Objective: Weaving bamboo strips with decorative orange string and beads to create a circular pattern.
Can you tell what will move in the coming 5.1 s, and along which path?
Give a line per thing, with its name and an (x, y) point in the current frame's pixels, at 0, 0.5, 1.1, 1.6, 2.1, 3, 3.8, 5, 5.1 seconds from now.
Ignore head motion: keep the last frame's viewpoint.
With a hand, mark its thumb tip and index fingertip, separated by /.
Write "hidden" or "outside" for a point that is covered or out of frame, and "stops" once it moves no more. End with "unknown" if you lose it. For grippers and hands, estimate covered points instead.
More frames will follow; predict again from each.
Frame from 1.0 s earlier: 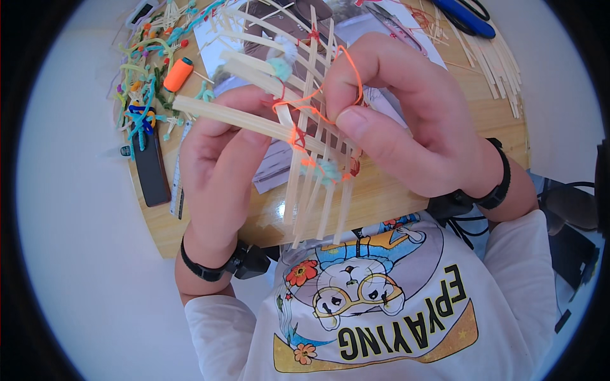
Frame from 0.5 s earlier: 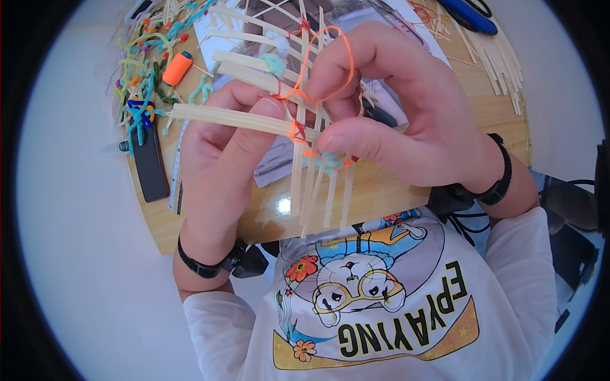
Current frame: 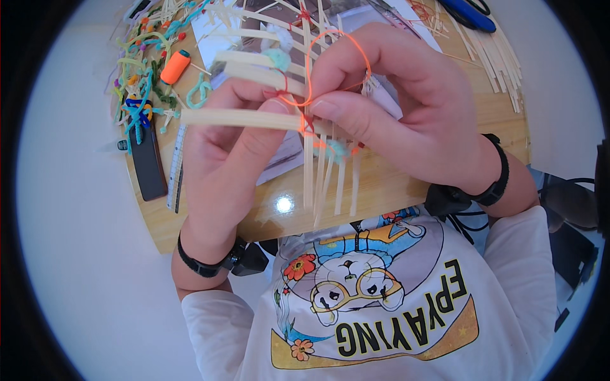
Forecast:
woven bamboo strip lattice: (303, 90) (302, 83) (305, 82) (301, 87) (305, 80) (298, 86) (319, 91) (315, 98) (314, 97)
orange string: (311, 81) (316, 80) (316, 81) (307, 86) (316, 70) (296, 55) (300, 65) (301, 74) (302, 73)
left hand: (274, 114)/(283, 85) (280, 116)/(279, 83) (287, 120)/(285, 85) (286, 117)/(280, 92) (271, 102)/(282, 77) (222, 85)/(245, 65) (245, 90)/(263, 79) (232, 98)/(251, 87) (228, 98)/(247, 88)
right hand: (329, 111)/(320, 91) (333, 105)/(337, 86) (329, 104)/(340, 87) (341, 117)/(344, 100) (327, 84)/(324, 74) (354, 44)/(340, 46) (334, 36)/(306, 42) (359, 8)/(324, 18) (351, 12)/(319, 23)

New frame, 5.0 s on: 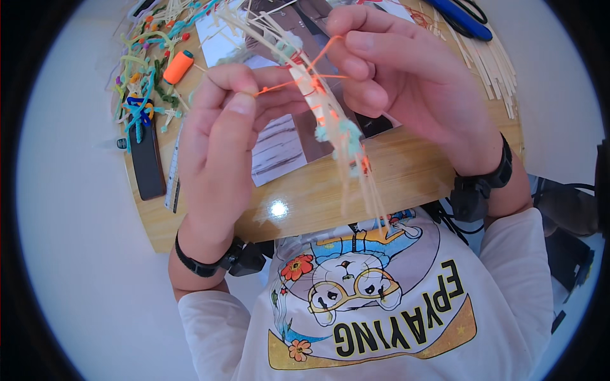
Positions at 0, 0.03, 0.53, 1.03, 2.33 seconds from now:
woven bamboo strip lattice: (322, 100) (321, 99) (328, 98) (313, 126) (326, 138)
orange string: (310, 76) (310, 75) (305, 78) (306, 95) (305, 104)
left hand: (242, 96)/(260, 87) (238, 96)/(256, 87) (220, 95)/(238, 82) (239, 97)/(247, 77) (238, 100)/(260, 83)
right hand: (367, 17)/(334, 25) (359, 21)/(328, 29) (375, 25)/(341, 55) (344, 47)/(311, 79) (339, 72)/(322, 71)

